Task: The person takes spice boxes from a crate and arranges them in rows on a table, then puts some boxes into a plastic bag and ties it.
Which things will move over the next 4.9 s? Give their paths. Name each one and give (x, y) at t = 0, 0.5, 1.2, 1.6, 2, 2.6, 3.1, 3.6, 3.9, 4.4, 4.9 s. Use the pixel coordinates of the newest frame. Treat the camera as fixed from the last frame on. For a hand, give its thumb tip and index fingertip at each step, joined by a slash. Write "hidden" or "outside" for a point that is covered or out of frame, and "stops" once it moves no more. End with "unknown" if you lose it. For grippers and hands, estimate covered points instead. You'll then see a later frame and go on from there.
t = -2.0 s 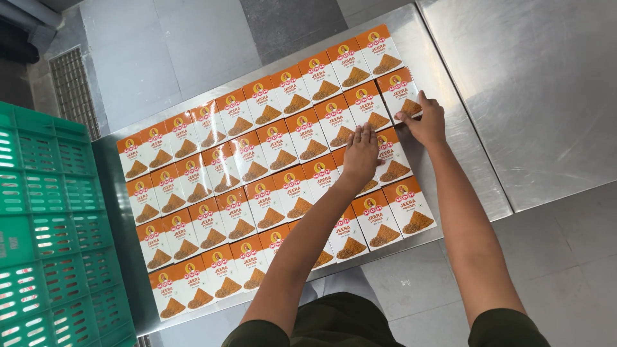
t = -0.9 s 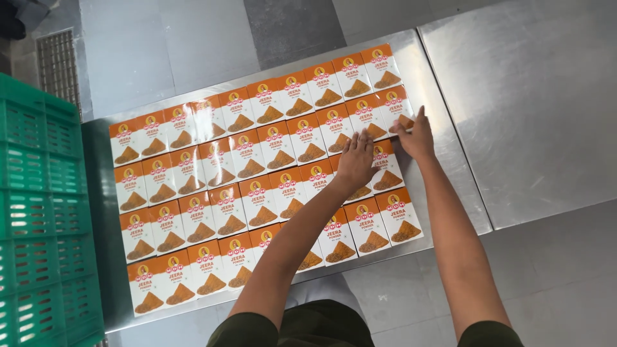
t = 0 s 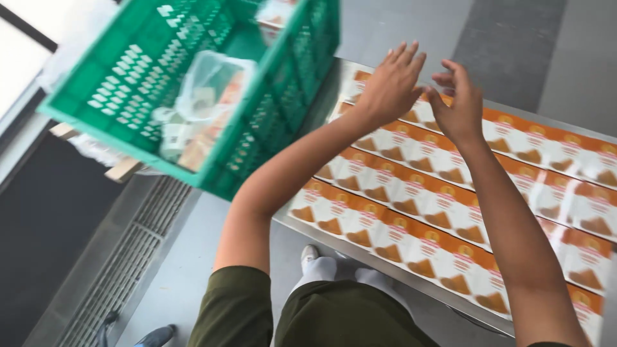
orange and white jeera powder box: hidden hidden (229, 103) (230, 104) (235, 100) (180, 45) (167, 34) (165, 13) (266, 28) (532, 126) outside
open clear plastic bag: (214, 92) (248, 108) (263, 107) (257, 109) (257, 111) (210, 105) (209, 94) stops
left hand: (421, 90)/(422, 52) (245, 77)/(245, 74) (270, 99)/(269, 100) (272, 93)/(270, 94) (274, 89)/(265, 89) (240, 47)/(218, 39) (211, 25)/(202, 30) (237, 43)/(209, 7) (307, 67)/(289, 18) (477, 146)/(468, 105) (568, 240)/(560, 205)
right hand: (426, 87)/(443, 62) (257, 79)/(253, 68) (275, 94)/(274, 94) (274, 93)/(272, 91) (272, 91)/(269, 90) (218, 83)/(230, 30) (237, 64)/(233, 41) (255, 53)/(268, 29) (321, 65)/(349, 42) (497, 141)/(514, 125) (585, 238)/(597, 232)

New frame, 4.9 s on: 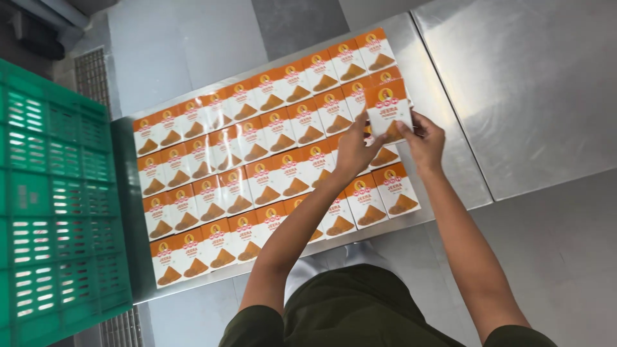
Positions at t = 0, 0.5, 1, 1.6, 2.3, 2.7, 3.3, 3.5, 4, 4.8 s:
orange and white jeera powder box: (389, 111) (433, 122) (417, 116) (413, 113) (421, 125) (395, 112) stops
open clear plastic bag: outside outside outside outside outside outside outside (20, 245) (56, 213) outside
left hand: (385, 137)/(365, 111) (407, 163)/(389, 131) (409, 161)/(390, 129) (409, 159)/(390, 128) (378, 159)/(363, 130) (244, 174)/(232, 156) outside (23, 213)/(24, 209) (100, 220)/(108, 206) (28, 224)/outside
right hand: (398, 123)/(405, 111) (439, 133)/(446, 128) (424, 126)/(433, 123) (420, 123)/(428, 120) (431, 131)/(445, 126) (327, 113)/(338, 97) outside (16, 221)/(10, 214) (92, 203)/(95, 199) outside

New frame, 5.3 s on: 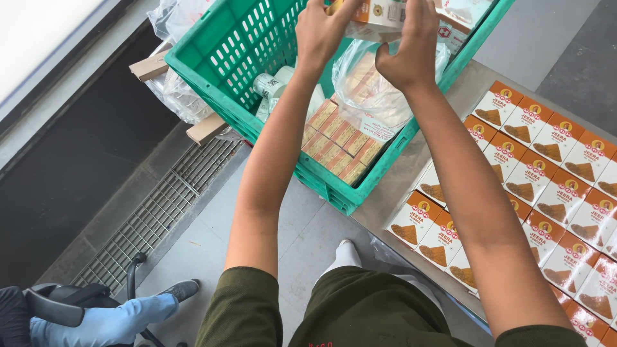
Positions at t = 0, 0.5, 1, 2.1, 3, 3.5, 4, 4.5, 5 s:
orange and white jeera powder box: (371, 14) (376, 11) (483, 26) outside outside outside outside hidden hidden
left hand: outside/(338, 3) outside (451, 62)/outside outside outside outside (587, 341)/outside (517, 227)/(544, 195) (410, 99)/(410, 80)
right hand: (393, 40)/outside (380, 19)/outside (501, 35)/(520, 6) outside outside outside outside outside (538, 117)/(535, 114)

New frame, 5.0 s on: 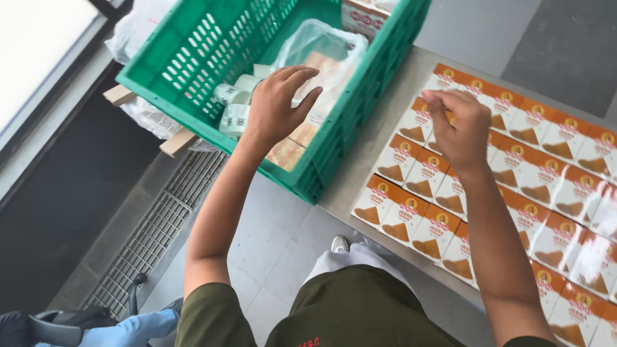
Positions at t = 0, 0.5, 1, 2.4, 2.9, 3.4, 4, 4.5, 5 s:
open clear plastic bag: (323, 63) (319, 59) (338, 72) hidden (196, 62) (183, 39) stops
plastic-wrapped pack of MDH spice boxes: (366, 14) (366, 14) (366, 14) (366, 14) (366, 14) (366, 14) (388, 21) (392, 22) (374, 8)
left hand: (319, 90)/(316, 73) (304, 57)/(296, 54) (309, 80)/(315, 65) unknown
right hand: (427, 92)/(428, 90) (338, 36)/(349, 39) (359, 68)/(361, 52) (320, 21)/(326, 18) (320, 35)/(327, 30) (335, 5)/(341, 3) (341, 58)/(353, 58) stops

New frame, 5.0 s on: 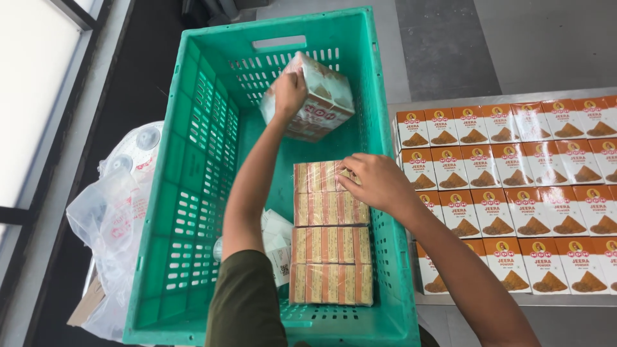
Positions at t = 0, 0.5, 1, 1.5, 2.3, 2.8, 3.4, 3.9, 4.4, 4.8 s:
plastic-wrapped pack of MDH spice boxes: (313, 98) (313, 132) (332, 192) (338, 196) (351, 200) (349, 193) stops
left hand: (300, 69)/(296, 85) (264, 101)/(275, 125) (289, 169)/(281, 192) (318, 158)/(306, 152) (333, 166)/(333, 162) (335, 148)/(325, 142) (344, 148)/(321, 145) stops
right hand: (337, 178)/(348, 171) (361, 140)/(380, 110) (353, 149)/(356, 150) (349, 158)/(351, 156) (344, 150)/(348, 148) (353, 144)/(351, 150) (353, 147)/(349, 151) (351, 147)/(348, 153) (351, 145)/(347, 150) (349, 138)/(357, 153)

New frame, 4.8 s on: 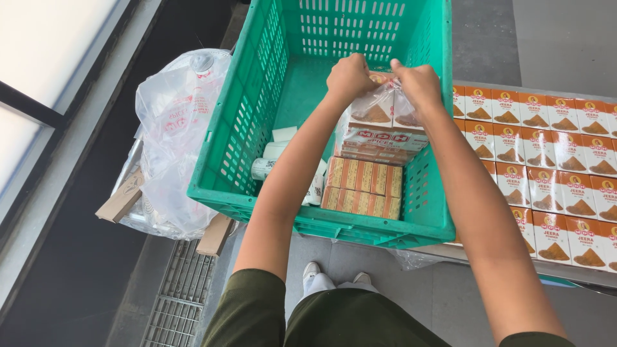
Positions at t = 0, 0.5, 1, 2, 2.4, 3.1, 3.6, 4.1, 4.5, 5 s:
left hand: (384, 83)/(364, 75) (386, 84)/(373, 51) (384, 82)/(376, 51) (380, 83)/(368, 74) (385, 83)/(369, 71) (385, 82)/(367, 70) (373, 82)/(365, 71) (391, 58)/(386, 66) (396, 65)/(391, 75) (397, 60)/(390, 71)
right hand: (394, 67)/(397, 85) (389, 72)/(392, 83) (392, 64)/(391, 75) (381, 82)/(405, 87) (386, 78)/(393, 85) (389, 67)/(388, 75) (395, 57)/(394, 64) (403, 51)/(399, 57) (403, 56)/(401, 56) (400, 62)/(399, 60)

